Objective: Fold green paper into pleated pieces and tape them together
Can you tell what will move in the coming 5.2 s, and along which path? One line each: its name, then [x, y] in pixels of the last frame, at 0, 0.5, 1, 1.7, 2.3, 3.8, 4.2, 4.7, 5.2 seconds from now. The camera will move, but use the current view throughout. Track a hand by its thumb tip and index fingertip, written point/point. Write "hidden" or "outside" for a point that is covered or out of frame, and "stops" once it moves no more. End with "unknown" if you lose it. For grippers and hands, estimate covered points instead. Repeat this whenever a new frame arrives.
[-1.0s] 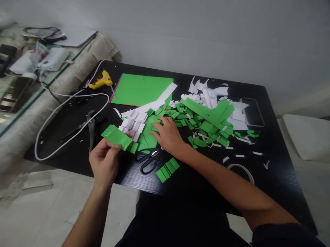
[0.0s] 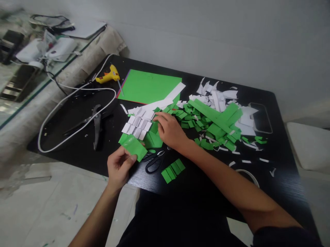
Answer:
flat green paper rectangle: [135, 148] [135, 148] [135, 148] [135, 148] [136, 148] [159, 143] [159, 143] [159, 143] [162, 137]
left hand: [136, 155]/[133, 162] [137, 155]/[134, 162] [138, 155]/[135, 161] [138, 155]/[135, 161] [138, 155]/[136, 160] [141, 147]/[138, 134] [137, 145]/[133, 132] [141, 147]/[140, 135] [139, 147]/[143, 141]
right hand: [161, 124]/[151, 120] [158, 121]/[149, 118] [155, 120]/[145, 112] [154, 119]/[144, 113] [151, 116]/[141, 114] [161, 127]/[161, 118] [161, 127]/[160, 119] [161, 127]/[159, 120] [161, 127]/[159, 117]

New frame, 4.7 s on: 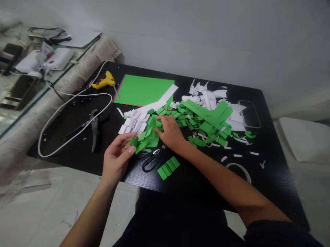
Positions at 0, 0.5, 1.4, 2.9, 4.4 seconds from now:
flat green paper rectangle: [152, 138] [153, 136] [152, 133] [214, 181] [225, 199]
long pleated green paper strip: [142, 139] [140, 142] [138, 146] [159, 153] [176, 158]
left hand: [136, 146]/[135, 135] [134, 146]/[138, 141] [135, 154]/[139, 145] [159, 166]/[154, 152] [167, 168]/[173, 152]
right hand: [156, 128]/[154, 121] [156, 127]/[154, 118] [159, 127]/[155, 120] [187, 157]/[192, 151] [182, 164]/[190, 156]

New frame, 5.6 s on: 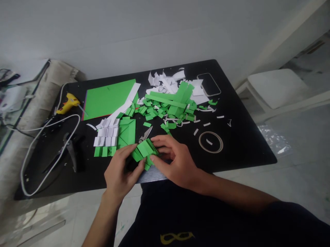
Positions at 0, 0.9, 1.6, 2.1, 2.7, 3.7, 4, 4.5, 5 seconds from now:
flat green paper rectangle: [150, 158] [146, 160] [137, 167] [138, 171] [142, 178] [160, 178] [164, 174] [174, 178] [179, 176]
long pleated green paper strip: [145, 150] [143, 154] [139, 156] [141, 158] [145, 162] [158, 162] [162, 162] [170, 166] [176, 166]
left hand: [142, 157]/[137, 146] [142, 160]/[142, 148] [143, 161]/[140, 149] [147, 163]/[142, 151] [149, 157]/[147, 152] [161, 156]/[157, 155] [162, 158]/[160, 154] [171, 164]/[169, 163] [175, 166]/[171, 167]
right hand: [150, 158]/[149, 141] [149, 156]/[146, 147] [151, 158]/[152, 151] [148, 161]/[152, 151] [152, 159]/[156, 153] [160, 163]/[164, 150] [165, 162]/[167, 154] [171, 163]/[173, 160] [177, 167]/[182, 166]

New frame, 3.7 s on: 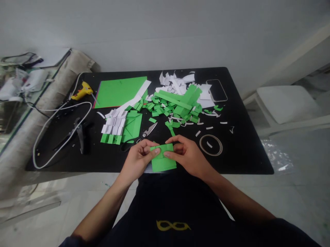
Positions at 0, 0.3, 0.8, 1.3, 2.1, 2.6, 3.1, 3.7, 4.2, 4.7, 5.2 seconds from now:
flat green paper rectangle: [164, 161] [166, 159] [174, 164] [178, 165] [183, 157] [179, 158] stops
long pleated green paper strip: [162, 150] [165, 151] [170, 156] [175, 157] [180, 147] stops
black-handled scissors: [144, 135] [144, 135] [144, 135] [144, 135] [144, 135] [143, 136] [139, 133] [149, 143] [158, 151] stops
roll of white tape: [211, 145] [211, 145] [211, 145] [211, 145] [211, 145] [210, 145] [207, 139] [188, 146] [183, 148] stops
left hand: [163, 149]/[159, 148] [163, 151]/[161, 148] [171, 158]/[169, 157] [174, 161]/[170, 161] [157, 148]/[155, 143] [135, 149]/[131, 145] [135, 150]/[131, 147] [151, 162]/[141, 153] [154, 158]/[143, 157] [152, 159]/[143, 158] [148, 158]/[142, 157]
right hand: [162, 155]/[166, 144] [166, 155]/[169, 148] [171, 157]/[173, 155] [176, 162]/[180, 162] [183, 149]/[185, 141] [206, 152]/[203, 136] [202, 146]/[205, 123] [185, 152]/[180, 129] [181, 168]/[174, 133] [181, 164]/[175, 135] [181, 161]/[175, 134]

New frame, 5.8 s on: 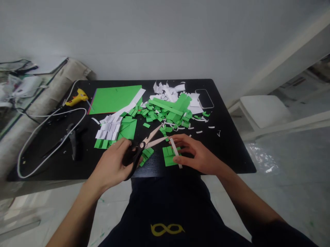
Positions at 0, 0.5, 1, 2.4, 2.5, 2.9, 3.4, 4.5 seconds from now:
small pleated green paper piece: [146, 156] [146, 156] [146, 156] [146, 156] [146, 156] [146, 156] hidden [152, 163]
black-handled scissors: [142, 145] [147, 151] [148, 153] [134, 140] stops
roll of white tape: [176, 152] [174, 151] [175, 152] [198, 145] stops
short strip of white tape: hidden hidden hidden [160, 142] [157, 142] [154, 141] [149, 145] [126, 151]
left hand: [139, 156]/[131, 156] [136, 161]/[130, 164] [131, 161]/[130, 163] [147, 149]/[149, 147] [153, 149]/[154, 148] [148, 148]/[148, 154] [148, 149]/[148, 154] [124, 155]/[124, 161]
right hand: [173, 159]/[168, 138] [172, 153]/[166, 136] [171, 156]/[165, 138] [170, 155]/[158, 140] [165, 157]/[154, 141] [157, 164]/[151, 139] [153, 171]/[146, 144] [149, 178]/[142, 178]

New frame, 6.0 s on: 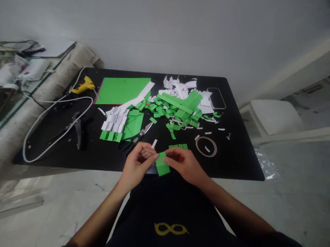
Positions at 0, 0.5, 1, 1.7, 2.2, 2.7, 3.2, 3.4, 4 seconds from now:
small pleated green paper piece: [162, 164] [164, 165] [164, 165] [165, 164] [167, 163] [164, 167] [158, 153] stops
roll of white tape: [206, 146] [206, 146] [206, 146] [206, 146] [206, 146] [206, 146] [205, 146] [207, 145] [197, 145]
short strip of white tape: [154, 143] [161, 155] [161, 154] [162, 154] [162, 155] [162, 156] [156, 145] stops
left hand: [158, 154]/[153, 150] [157, 156]/[157, 161] [158, 155]/[158, 161] [159, 155]/[157, 160] [154, 153]/[145, 162] [160, 154]/[159, 159] [140, 142]/[141, 138] [133, 146]/[130, 142] [129, 148]/[125, 145]
right hand: [162, 160]/[162, 155] [163, 157]/[162, 156] [163, 157]/[162, 156] [163, 157]/[162, 157] [164, 155]/[164, 158] [165, 154]/[161, 158] [202, 153]/[199, 136] [203, 151]/[201, 132] [195, 150]/[192, 129]

